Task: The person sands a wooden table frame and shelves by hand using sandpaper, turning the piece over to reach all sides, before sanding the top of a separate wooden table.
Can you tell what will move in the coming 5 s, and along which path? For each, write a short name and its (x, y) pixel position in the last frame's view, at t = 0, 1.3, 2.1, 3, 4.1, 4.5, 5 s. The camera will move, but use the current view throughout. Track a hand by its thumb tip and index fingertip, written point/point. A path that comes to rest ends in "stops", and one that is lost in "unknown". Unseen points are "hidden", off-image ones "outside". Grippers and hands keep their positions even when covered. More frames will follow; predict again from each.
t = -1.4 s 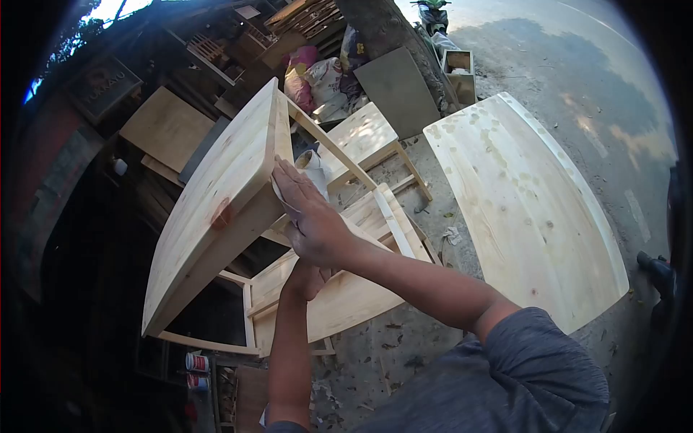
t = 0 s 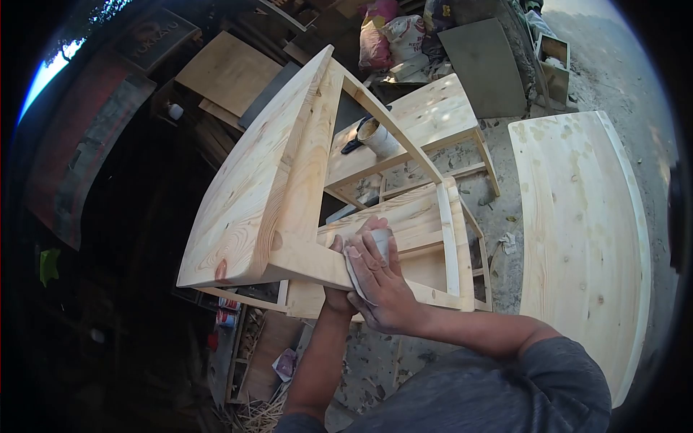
folded sheet of sandpaper: (368, 258) (458, 306) (423, 289) (321, 294) (406, 299) (375, 294) (415, 297)
left hand: (335, 236)/(373, 219) (373, 252)/(402, 284) (346, 297)/(351, 261) (380, 322)/(389, 310) (409, 302)/(415, 303) (342, 300)/(343, 289) (376, 294)/(387, 274)
right hand: (349, 295)/(352, 249) (448, 311)/(457, 296) (415, 310)/(423, 275) (316, 290)/(313, 261) (402, 312)/(407, 295) (379, 320)/(375, 288) (432, 310)/(431, 291)

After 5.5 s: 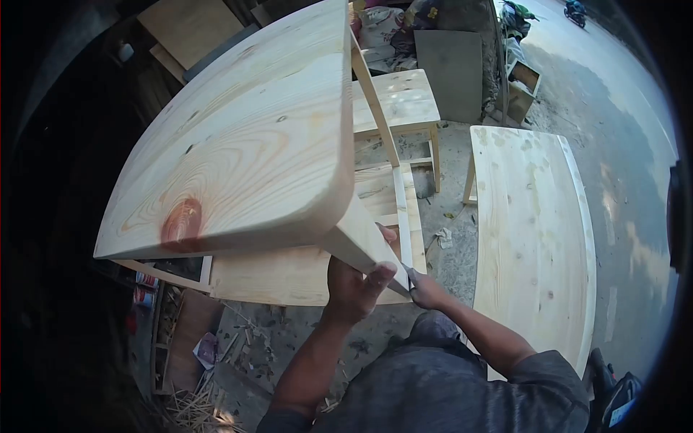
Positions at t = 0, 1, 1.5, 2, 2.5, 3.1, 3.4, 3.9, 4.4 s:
folded sheet of sandpaper: (412, 281) (395, 179) (400, 186) (404, 195) (405, 182) (401, 197) (408, 223) (411, 254) (423, 268)
left hand: (395, 267)/(381, 232) (394, 279)/(399, 282) (398, 279)/(402, 283) (402, 277)/(405, 277) (401, 279)/(403, 280) (399, 288)/(400, 288) (401, 284)/(402, 290) (397, 286)/(402, 292) (392, 212)/(393, 219)
right hand: (416, 289)/(401, 264) (403, 183)/(391, 174) (405, 198)/(393, 186) (403, 210)/(396, 195) (406, 192)/(398, 178) (409, 203)/(395, 196) (415, 224)/(400, 219) (419, 267)/(405, 251) (422, 276)/(420, 264)

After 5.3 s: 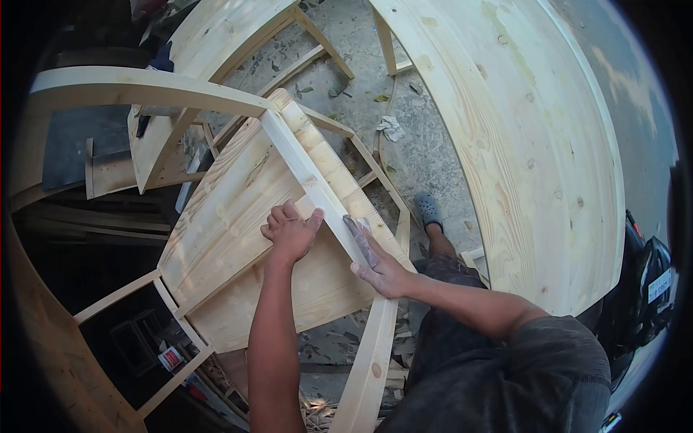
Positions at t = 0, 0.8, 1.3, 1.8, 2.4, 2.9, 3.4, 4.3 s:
folded sheet of sandpaper: (360, 234) (355, 227) (293, 147) (295, 151) (330, 195) (310, 158) (383, 308) (474, 286)
left hand: (322, 213)/(289, 204) (320, 213)/(290, 206) (321, 214)/(291, 202) (320, 215)/(291, 203) (319, 214)/(289, 205) (318, 212)/(283, 203) (316, 207)/(284, 198) (441, 309)/(433, 292)
right hand: (350, 266)/(351, 222) (352, 266)/(350, 221) (290, 189)/(291, 136) (284, 173)/(286, 130) (320, 215)/(324, 178) (297, 172)/(300, 146) (380, 358)/(366, 309) (481, 301)/(472, 277)

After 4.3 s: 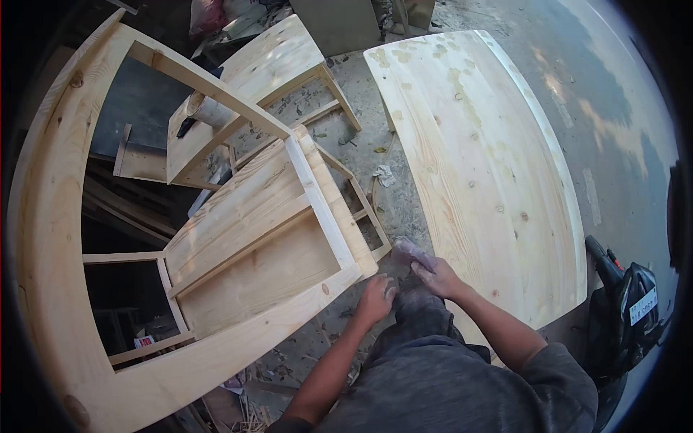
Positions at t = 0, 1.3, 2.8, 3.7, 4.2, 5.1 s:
folded sheet of sandpaper: (409, 254) (588, 297) (613, 191) (309, 51) (86, 267) (114, 416)
pine table with raised edge strip: (487, 173) (487, 173) (539, 129) (515, 78) stops
left hand: (392, 290)/(388, 277) (456, 229)/(448, 228) (481, 112)/(470, 121) (166, 77)/(146, 73) (161, 359)/(185, 399) (179, 349)/(176, 386)
right hand: (414, 266)/(409, 249) (587, 286)/(581, 286) (606, 189)/(605, 194) (329, 64)/(306, 60) (113, 268)/(76, 306) (126, 373)/(102, 425)

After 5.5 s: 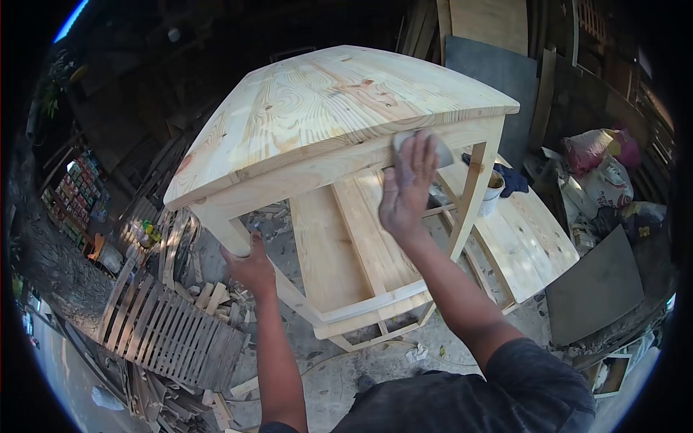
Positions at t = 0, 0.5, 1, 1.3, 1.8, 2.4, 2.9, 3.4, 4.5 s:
folded sheet of sandpaper: (420, 150) (492, 142) (497, 136) (502, 151) (507, 147) (464, 166) (496, 150) (501, 155) (491, 149)
left hand: (253, 231)/(229, 230) (257, 234)/(234, 229) (257, 236)/(232, 227) (206, 202)/(192, 203) (210, 206)/(203, 206) (227, 201)/(207, 194) (217, 208)/(207, 204) (202, 206)/(210, 210) (202, 208)/(214, 208)
right hand: (393, 169)/(406, 136) (478, 147)/(491, 129) (472, 143)/(487, 120) (475, 129)/(499, 114) (465, 143)/(485, 121) (444, 154)/(471, 126) (466, 137)/(491, 114) (473, 139)/(501, 124) (458, 139)/(483, 119)

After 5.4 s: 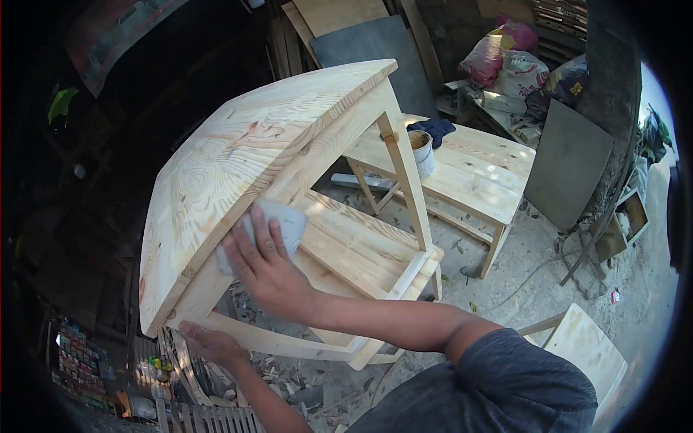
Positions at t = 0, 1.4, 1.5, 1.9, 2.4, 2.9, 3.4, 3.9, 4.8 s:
folded sheet of sandpaper: (266, 232) (214, 286) (281, 195) (426, 214) (429, 221) (429, 204) (418, 142) (414, 128) (430, 226)
left hand: (181, 331)/(182, 314) (196, 335)/(206, 308) (233, 318)/(211, 316) (323, 345)/(303, 357) (377, 288)/(367, 289) (374, 109)/(403, 123) (375, 114)/(397, 115) (386, 114)/(409, 119) (410, 113)/(410, 140)
right hand: (246, 269)/(230, 234) (250, 295)/(208, 300) (290, 220)/(256, 210) (408, 230)/(428, 206) (407, 233)/(429, 209) (407, 227)/(423, 195) (385, 167)/(414, 128) (379, 155)/(412, 115) (407, 238)/(430, 228)

